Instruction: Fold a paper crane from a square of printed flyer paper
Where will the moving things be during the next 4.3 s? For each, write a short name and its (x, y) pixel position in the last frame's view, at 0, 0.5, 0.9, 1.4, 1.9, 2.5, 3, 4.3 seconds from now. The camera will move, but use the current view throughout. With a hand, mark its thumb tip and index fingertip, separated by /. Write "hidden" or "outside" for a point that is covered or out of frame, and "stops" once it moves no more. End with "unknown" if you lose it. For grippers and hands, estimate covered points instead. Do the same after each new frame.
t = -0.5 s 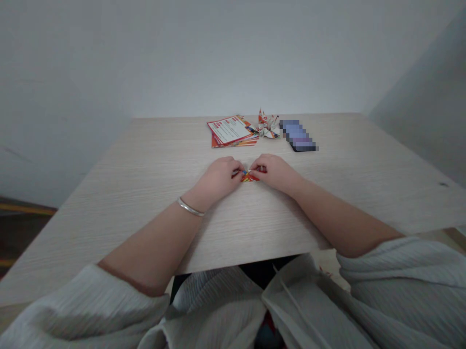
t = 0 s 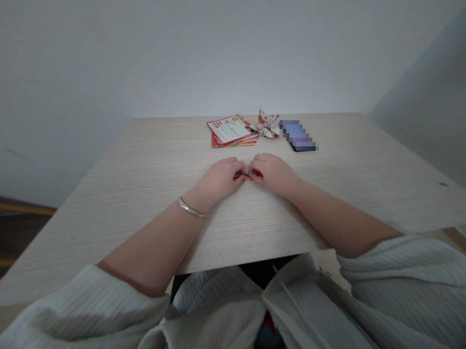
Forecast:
partly folded red and white paper crane: (248, 177) (247, 177) (249, 173) (253, 168) (255, 165) (254, 165) (251, 169) (248, 171)
left hand: (242, 176)/(242, 179) (241, 177)/(242, 180) (243, 177)/(245, 180) (246, 182)/(252, 175) (251, 188)/(253, 174) (251, 186)/(254, 173) (247, 176)/(252, 172) (242, 175)/(244, 175)
right hand: (251, 173)/(250, 175) (253, 177)/(253, 179) (254, 173)/(254, 174) (260, 168)/(257, 170) (267, 159)/(263, 157) (264, 162)/(257, 157) (258, 167)/(251, 164) (254, 171)/(249, 172)

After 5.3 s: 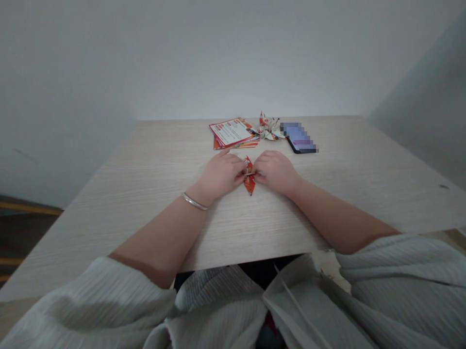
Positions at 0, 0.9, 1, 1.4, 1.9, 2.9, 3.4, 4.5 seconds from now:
left hand: (245, 175)/(243, 176) (244, 173)/(244, 174) (244, 173)/(244, 174) (244, 172)/(240, 169) (244, 172)/(244, 159) (245, 171)/(248, 166) (244, 171)/(246, 166) (243, 173)/(244, 165)
right hand: (254, 175)/(253, 174) (252, 173)/(252, 173) (252, 173)/(252, 173) (250, 170)/(250, 164) (250, 169)/(249, 163) (247, 168)/(248, 170) (245, 171)/(248, 169) (250, 173)/(244, 172)

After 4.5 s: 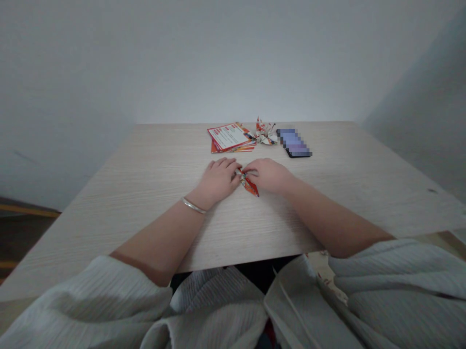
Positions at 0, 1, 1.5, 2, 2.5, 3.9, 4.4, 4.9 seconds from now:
partly folded red and white paper crane: (246, 180) (247, 175) (244, 174) (248, 168) (249, 164) (248, 178) (247, 179) (247, 174)
left hand: (240, 175)/(241, 168) (243, 177)/(240, 171) (243, 176)/(240, 172) (243, 169)/(244, 169) (245, 167)/(244, 164) (239, 176)/(244, 174) (242, 179)/(242, 178) unknown
right hand: (247, 176)/(241, 175) (247, 176)/(244, 173) (248, 178)/(245, 176) (252, 171)/(251, 169) (244, 173)/(246, 165) (252, 171)/(249, 174) (252, 180)/(252, 178) (253, 179)/(250, 180)

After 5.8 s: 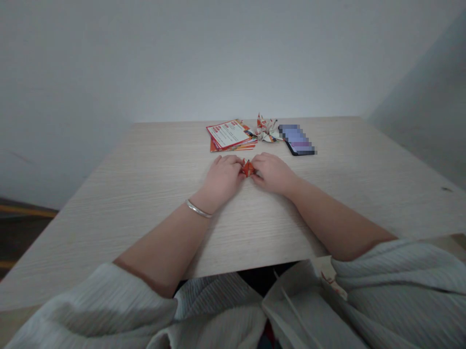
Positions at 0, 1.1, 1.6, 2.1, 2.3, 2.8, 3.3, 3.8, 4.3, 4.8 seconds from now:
partly folded red and white paper crane: (248, 169) (247, 165) (245, 167) (245, 167) (246, 167) (246, 167) (245, 170) (247, 169) (248, 159) (246, 157)
left hand: (243, 174)/(244, 170) (243, 172)/(239, 175) (244, 171)/(240, 169) (245, 172)/(244, 169) (244, 172)/(242, 170) (244, 172)/(242, 169) (239, 174)/(244, 169) (240, 174)/(240, 168) (242, 167)/(239, 163) (246, 164)/(248, 163)
right hand: (252, 175)/(251, 173) (250, 170)/(252, 166) (249, 169)/(249, 168) (249, 169)/(251, 168) (249, 169)/(250, 169) (248, 172)/(249, 169) (245, 177)/(250, 171) (251, 175)/(250, 170) (251, 166)/(253, 160) (247, 165)/(249, 159)

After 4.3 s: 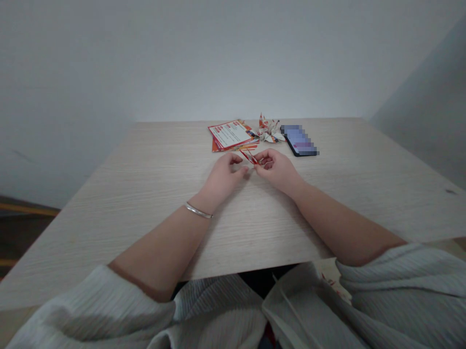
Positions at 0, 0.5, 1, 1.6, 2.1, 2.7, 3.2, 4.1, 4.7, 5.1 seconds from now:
partly folded red and white paper crane: (250, 159) (249, 157) (248, 159) (244, 160) (243, 162) (244, 159) (246, 157) (247, 169) (246, 175) (249, 166)
left hand: (244, 167)/(241, 163) (248, 165)/(250, 163) (248, 165)/(248, 168) (247, 166)/(246, 154) (240, 168)/(250, 157) (245, 165)/(244, 159) (249, 164)/(241, 155) (247, 163)/(246, 164) (247, 160)/(243, 165) (251, 166)/(242, 169)
right hand: (253, 166)/(255, 160) (249, 165)/(251, 159) (249, 169)/(250, 166) (252, 171)/(249, 171) (251, 167)/(246, 169) (252, 164)/(250, 166) (252, 166)/(255, 165) (252, 173)/(257, 173) (247, 173)/(250, 178) (251, 165)/(253, 167)

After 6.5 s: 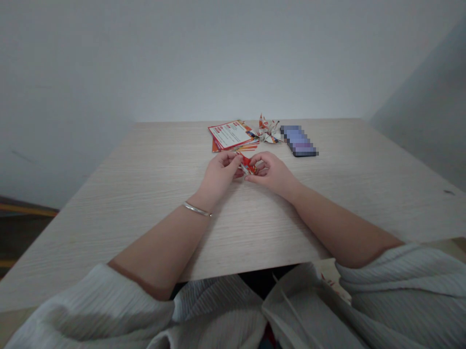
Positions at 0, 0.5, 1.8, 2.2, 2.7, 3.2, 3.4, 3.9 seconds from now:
partly folded red and white paper crane: (246, 166) (246, 161) (251, 172) (252, 172) (250, 178) stops
left hand: (244, 155)/(241, 159) (248, 163)/(248, 154) (256, 175)/(249, 166) (257, 175)/(251, 165) (260, 175)/(252, 174) (256, 174)/(256, 173) (256, 172)/(256, 173) (255, 170)/(253, 172)
right hand: (244, 177)/(250, 167) (247, 170)/(250, 165) (252, 170)/(251, 157) (254, 170)/(256, 159) (258, 172)/(255, 166) (256, 169)/(254, 168) stops

